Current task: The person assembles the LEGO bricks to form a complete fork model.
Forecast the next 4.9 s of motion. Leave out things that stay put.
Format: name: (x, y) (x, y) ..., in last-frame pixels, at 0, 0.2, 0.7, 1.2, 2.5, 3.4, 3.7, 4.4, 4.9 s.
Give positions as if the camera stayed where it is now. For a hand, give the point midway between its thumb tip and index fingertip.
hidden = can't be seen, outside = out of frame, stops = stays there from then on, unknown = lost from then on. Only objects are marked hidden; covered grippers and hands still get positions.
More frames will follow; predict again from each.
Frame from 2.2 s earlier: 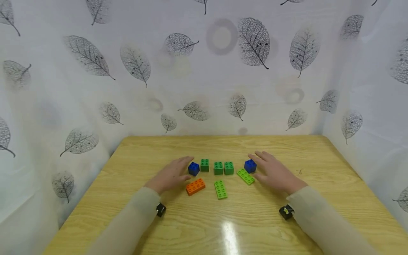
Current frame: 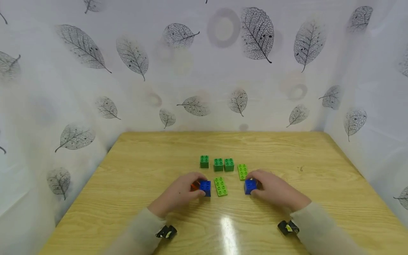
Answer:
blue square brick: (205, 188) (209, 192) (217, 191) (218, 192) hidden (217, 197) stops
blue square brick: (251, 186) (243, 192) (228, 193) (228, 191) (215, 188) stops
lime green flat plate: (221, 186) (221, 186) (220, 179) stops
left hand: (206, 187) (211, 192) (218, 192) (218, 192) (220, 192) (218, 189) (216, 184) stops
right hand: (248, 186) (240, 193) (227, 194) (225, 192) (210, 188) (216, 186) stops

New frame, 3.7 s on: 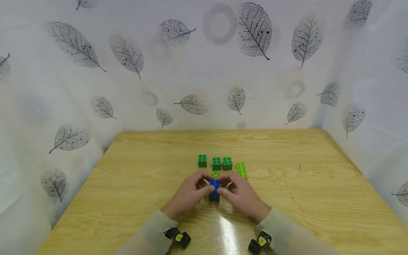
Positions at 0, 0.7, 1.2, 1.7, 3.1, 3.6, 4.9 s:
blue square brick: (214, 196) (214, 197) (214, 197) (213, 198) (158, 181) (151, 178) (150, 177)
blue square brick: (215, 187) (214, 187) (214, 187) (211, 189) (154, 174) (147, 171) (147, 171)
left hand: (214, 183) (214, 185) (215, 182) (216, 186) (156, 171) (149, 168) (157, 163)

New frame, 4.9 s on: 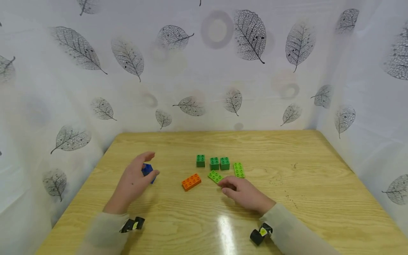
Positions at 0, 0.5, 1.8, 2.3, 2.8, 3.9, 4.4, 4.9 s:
orange rectangular brick: (191, 182) (191, 182) hidden hidden (190, 181) (183, 175) stops
lime green flat plate: (216, 177) (216, 177) (217, 179) (220, 183) (225, 189) (210, 191) stops
lime green flat plate: (238, 170) (238, 170) (239, 170) (240, 174) (240, 178) (229, 190) stops
left hand: (156, 162) (181, 169) (213, 178) (215, 183) (223, 188) (209, 193) stops
right hand: (219, 187) (222, 184) (239, 173) (241, 175) (241, 179) (230, 192) stops

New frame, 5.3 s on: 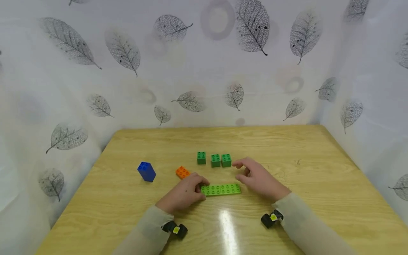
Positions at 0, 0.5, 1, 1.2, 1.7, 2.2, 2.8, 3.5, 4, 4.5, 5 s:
green square brick: (226, 160) (226, 160) (226, 160) (226, 161) (227, 169) (230, 174) (236, 183) stops
right hand: (233, 171) (228, 158) (225, 157) (224, 159) (225, 168) (228, 173) (235, 181) (233, 185) (232, 186) (233, 186) (231, 181)

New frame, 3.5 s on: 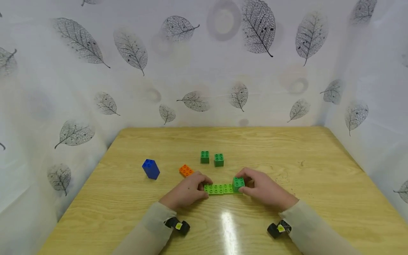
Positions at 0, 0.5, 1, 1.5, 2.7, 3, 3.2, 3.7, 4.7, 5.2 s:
green square brick: (219, 160) (219, 160) (219, 160) (219, 160) (219, 160) (220, 163) (223, 167) (224, 169) (224, 181) (223, 184)
right hand: (236, 185) (236, 185) (236, 186) (235, 181) (222, 158) (221, 163) (222, 166) (223, 167) (223, 181) (223, 184)

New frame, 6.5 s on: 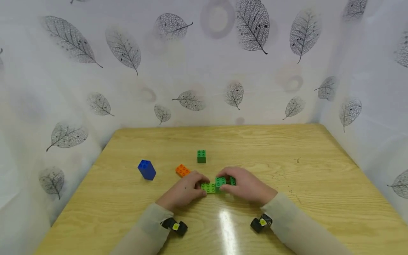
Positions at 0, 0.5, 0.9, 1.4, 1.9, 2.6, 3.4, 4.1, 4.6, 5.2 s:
green square brick: (201, 156) (201, 156) (201, 156) (201, 156) (201, 156) (204, 158) (204, 164) (209, 177) (210, 181) (209, 182)
left hand: (208, 188) (209, 187) (209, 185) (205, 169) (203, 155) (203, 158) (204, 162) (209, 176) (210, 180) (208, 182)

